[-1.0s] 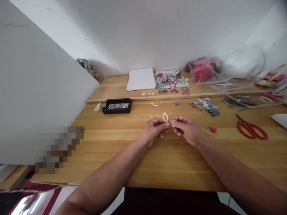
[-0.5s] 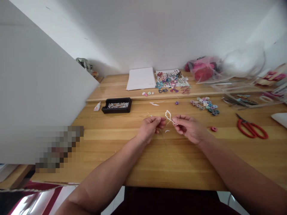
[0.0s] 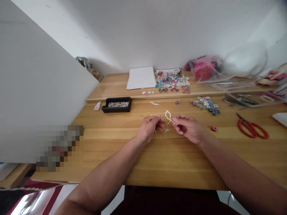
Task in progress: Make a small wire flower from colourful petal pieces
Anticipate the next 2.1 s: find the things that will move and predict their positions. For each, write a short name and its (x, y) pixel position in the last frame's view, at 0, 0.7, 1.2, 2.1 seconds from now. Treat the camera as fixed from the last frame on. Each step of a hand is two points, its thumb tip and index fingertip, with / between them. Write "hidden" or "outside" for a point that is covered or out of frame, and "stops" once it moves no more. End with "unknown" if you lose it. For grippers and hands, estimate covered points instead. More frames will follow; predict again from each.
white two-petal wire piece: (169, 117) (165, 119) (160, 116) (163, 118)
left hand: (161, 114)/(165, 123) (170, 121)/(166, 125) (162, 115)/(159, 121) (164, 118)/(160, 123)

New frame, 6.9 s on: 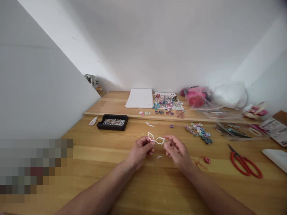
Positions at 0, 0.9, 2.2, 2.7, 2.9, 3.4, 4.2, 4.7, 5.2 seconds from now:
white two-petal wire piece: (156, 140) (154, 137) (153, 135) (162, 142) stops
long thin gold wire: (155, 164) (156, 168) (155, 166) (157, 170) stops
left hand: (156, 142)/(152, 145) (155, 141)/(152, 139) (154, 140)/(152, 141) (161, 147)/(158, 147) (161, 149)/(160, 150) (163, 150)/(160, 154) (162, 149)/(159, 152) (162, 150)/(160, 153) (163, 152)/(160, 154)
right hand: (165, 144)/(164, 139) (162, 144)/(162, 141) (162, 146)/(160, 146) (160, 147)/(160, 145) (160, 145)/(161, 147) (160, 146)/(161, 147) (162, 145)/(161, 144) (160, 148)/(161, 148) (160, 146)/(164, 150)

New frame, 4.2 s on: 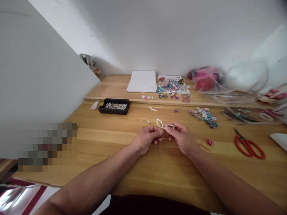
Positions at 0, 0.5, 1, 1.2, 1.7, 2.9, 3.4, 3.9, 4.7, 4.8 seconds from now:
right hand: (165, 127)/(164, 127) (164, 130)/(165, 131) (163, 129)/(167, 133) (163, 129)/(167, 133) (163, 129)/(167, 132) (168, 126)/(165, 128) stops

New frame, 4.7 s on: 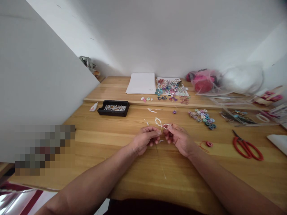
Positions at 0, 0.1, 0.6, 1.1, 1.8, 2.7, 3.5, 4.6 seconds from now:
white two-petal wire piece: (161, 124) (162, 125) (162, 125) (161, 122) (163, 124) (166, 126) (170, 124) (166, 121)
right hand: (168, 126)/(163, 127) (168, 126)/(164, 128) (167, 127)/(164, 130) (171, 123)/(168, 126) (163, 131)/(162, 130) (163, 132)/(165, 132) (165, 128)/(168, 131) (165, 128)/(164, 128)

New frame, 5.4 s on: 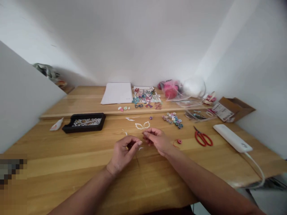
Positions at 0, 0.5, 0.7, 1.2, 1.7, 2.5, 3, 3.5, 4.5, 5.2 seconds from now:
white two-petal wire piece: (143, 126) (142, 127) (146, 121) (170, 106) (168, 106) (166, 105) (166, 106) (165, 106) (165, 102) (164, 102)
long thin gold wire: (138, 162) (138, 161) (139, 162) (139, 163) (138, 160) (138, 157) stops
left hand: (140, 143)/(140, 145) (141, 142)/(139, 147) (139, 141)/(137, 146) (138, 140)/(136, 146) (137, 139)/(135, 145) (136, 137)/(134, 144) stops
right hand: (143, 133)/(144, 135) (144, 133)/(146, 135) (150, 126)/(151, 129) (175, 108)/(173, 109) (173, 107)/(171, 108) (172, 105)/(170, 106) (173, 104)/(168, 104) (171, 103)/(167, 104) (169, 106)/(166, 105) (164, 105)/(163, 106)

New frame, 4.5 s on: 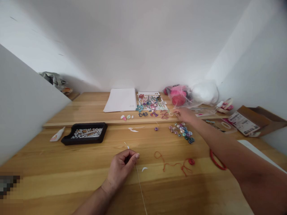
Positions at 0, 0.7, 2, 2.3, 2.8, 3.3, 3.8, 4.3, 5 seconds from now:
white two-petal wire piece: (172, 110) (171, 110) (164, 105) stops
right hand: (177, 115)/(173, 113) (171, 114)/(170, 114) (166, 110)/(166, 109) (166, 109)/(165, 109) (166, 106)/(166, 106) (168, 109)/(169, 108) stops

